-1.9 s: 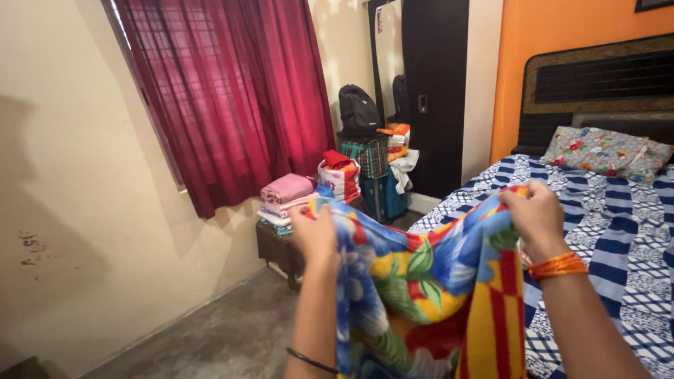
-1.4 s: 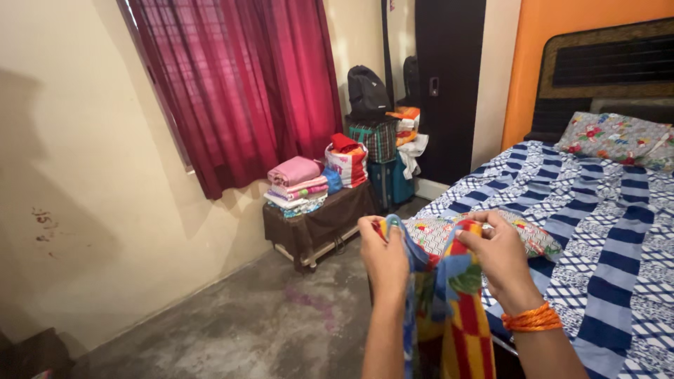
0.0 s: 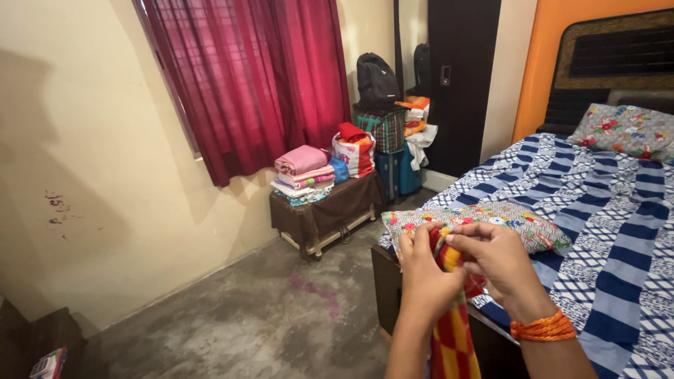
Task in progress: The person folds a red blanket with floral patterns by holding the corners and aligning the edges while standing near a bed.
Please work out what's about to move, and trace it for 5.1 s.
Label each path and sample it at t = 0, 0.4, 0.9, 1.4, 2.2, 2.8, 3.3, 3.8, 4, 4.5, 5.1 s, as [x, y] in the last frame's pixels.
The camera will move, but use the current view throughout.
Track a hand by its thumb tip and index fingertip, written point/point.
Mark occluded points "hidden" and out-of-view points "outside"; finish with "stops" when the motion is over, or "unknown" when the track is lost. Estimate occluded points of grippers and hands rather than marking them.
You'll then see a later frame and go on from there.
red floral blanket: [453, 321] [461, 322] [430, 305] [401, 261] [421, 170] [415, 112] [417, 109] [439, 108] [458, 115] [446, 143] [403, 192]
left hand: [466, 259]/[438, 223] [457, 267]/[434, 234] [421, 260]/[413, 236] [364, 195]/[367, 168] [328, 54]/[324, 41] outside outside [362, 31]/[358, 48] [390, 88]/[392, 93] [395, 59]/[398, 54] [367, 51]/[366, 50]
right hand: [454, 237]/[453, 234] [450, 243]/[449, 239] [442, 299]/[443, 255] [473, 253]/[462, 241] [506, 43]/[492, 28] outside outside outside outside outside [464, 193]/[447, 181]

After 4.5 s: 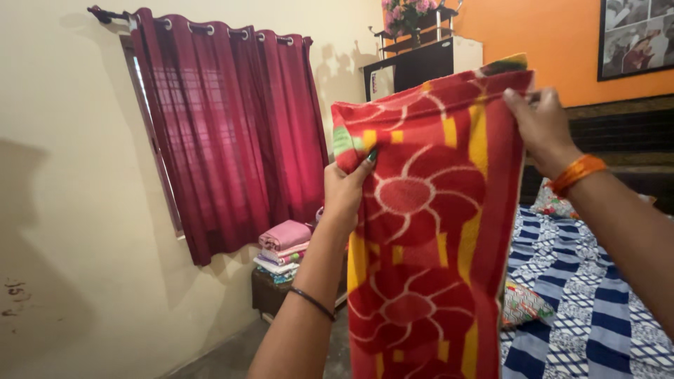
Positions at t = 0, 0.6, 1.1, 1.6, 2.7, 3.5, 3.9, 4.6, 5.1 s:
red floral blanket: [427, 232] [390, 284] [394, 298] [400, 308] [448, 317] [401, 321] [413, 332] [472, 333] [452, 323]
left hand: [372, 158]/[374, 154] [346, 152]/[345, 151] [302, 145]/[301, 145] [290, 168]/[311, 177] [373, 214]/[365, 200] [329, 200]/[327, 195] [294, 223]/[328, 221] [370, 297]/[401, 284] [330, 232]/[385, 220]
right hand: [508, 92]/[521, 98] [451, 284]/[433, 268] [464, 216]/[442, 222] [473, 167]/[456, 172] [515, 167]/[508, 172] [473, 263]/[453, 243] [475, 219]/[457, 220] [518, 195]/[503, 197] [536, 188]/[524, 193]

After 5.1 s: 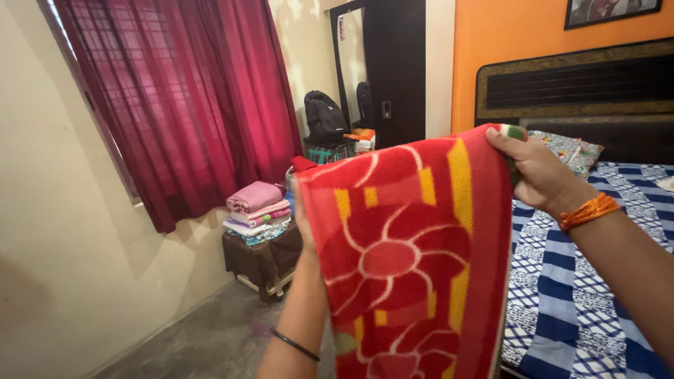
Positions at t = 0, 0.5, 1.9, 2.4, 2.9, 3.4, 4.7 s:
red floral blanket: [416, 258] [425, 254] [471, 269] [498, 275] [476, 262] [493, 276] [613, 137]
left hand: [297, 180]/[353, 166] [356, 157]/[352, 148] [396, 228]/[417, 228] [418, 220]/[436, 218] [392, 179]/[407, 175] [426, 200]/[427, 188] [531, 25]/[531, 21]
right hand: [495, 129]/[484, 135] [490, 134]/[482, 143] [536, 147]/[517, 151] [579, 154]/[562, 155] [587, 150]/[572, 151] [587, 153]/[574, 156] outside

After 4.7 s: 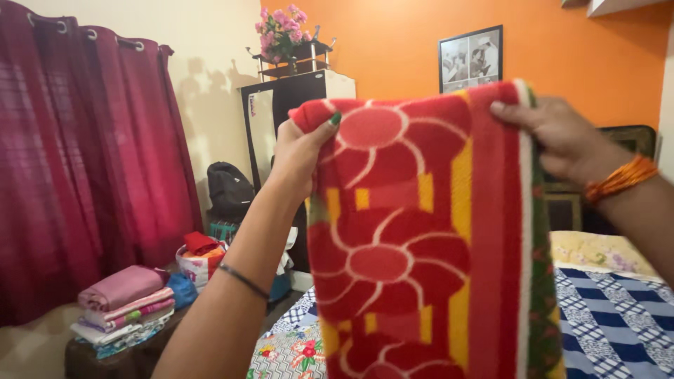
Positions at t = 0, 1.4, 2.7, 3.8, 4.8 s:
red floral blanket: [432, 242] [509, 145] [526, 148] [523, 273] [527, 358]
left hand: [335, 122]/[336, 118] [432, 43]/[421, 50] [464, 68]/[459, 73] [457, 202]/[462, 198] [462, 288]/[463, 288]
right hand: [500, 104]/[489, 110] [554, 16]/[557, 13] [578, 43]/[580, 32] [604, 207]/[601, 198] [617, 320]/[619, 314]

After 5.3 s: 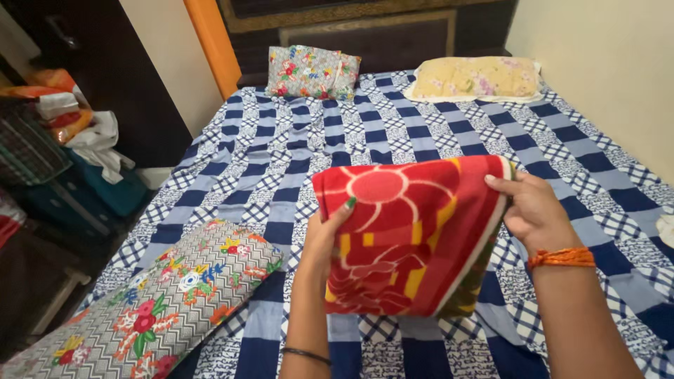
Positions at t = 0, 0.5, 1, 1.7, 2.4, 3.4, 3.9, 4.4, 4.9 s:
red floral blanket: [409, 237] [424, 231] [418, 237] [415, 224] [423, 211] [408, 143] [398, 144] [397, 164] [396, 24]
left hand: [346, 208]/[348, 205] [381, 222]/[382, 208] [365, 203]/[364, 196] [340, 212]/[351, 204] [371, 205]/[374, 198] [346, 88]/[350, 71] [346, 87]/[349, 79] [353, 113]/[358, 112] outside
right hand: [491, 176]/[485, 169] [507, 171]/[499, 165] [467, 229]/[461, 226] [488, 193]/[479, 174] [487, 172]/[481, 159] [488, 90]/[483, 72] [459, 85]/[453, 89] [434, 113]/[438, 122] outside

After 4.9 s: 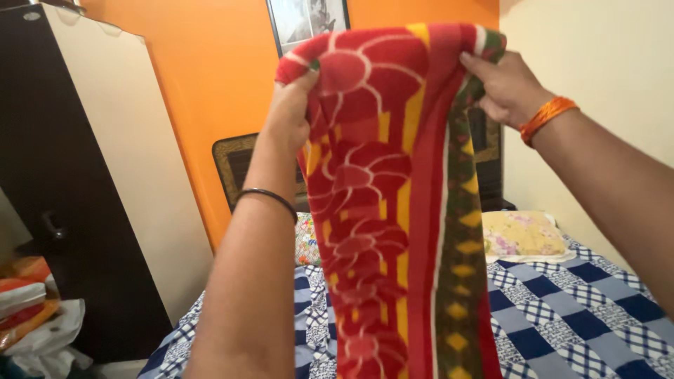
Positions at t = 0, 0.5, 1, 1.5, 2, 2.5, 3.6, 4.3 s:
red floral blanket: [398, 205] [415, 272] outside outside outside outside outside outside
left hand: [315, 71]/[312, 61] [336, 198]/[334, 183] outside outside outside outside unknown
right hand: [465, 55]/[456, 57] [498, 187]/[484, 172] outside/[564, 360] outside outside outside outside outside

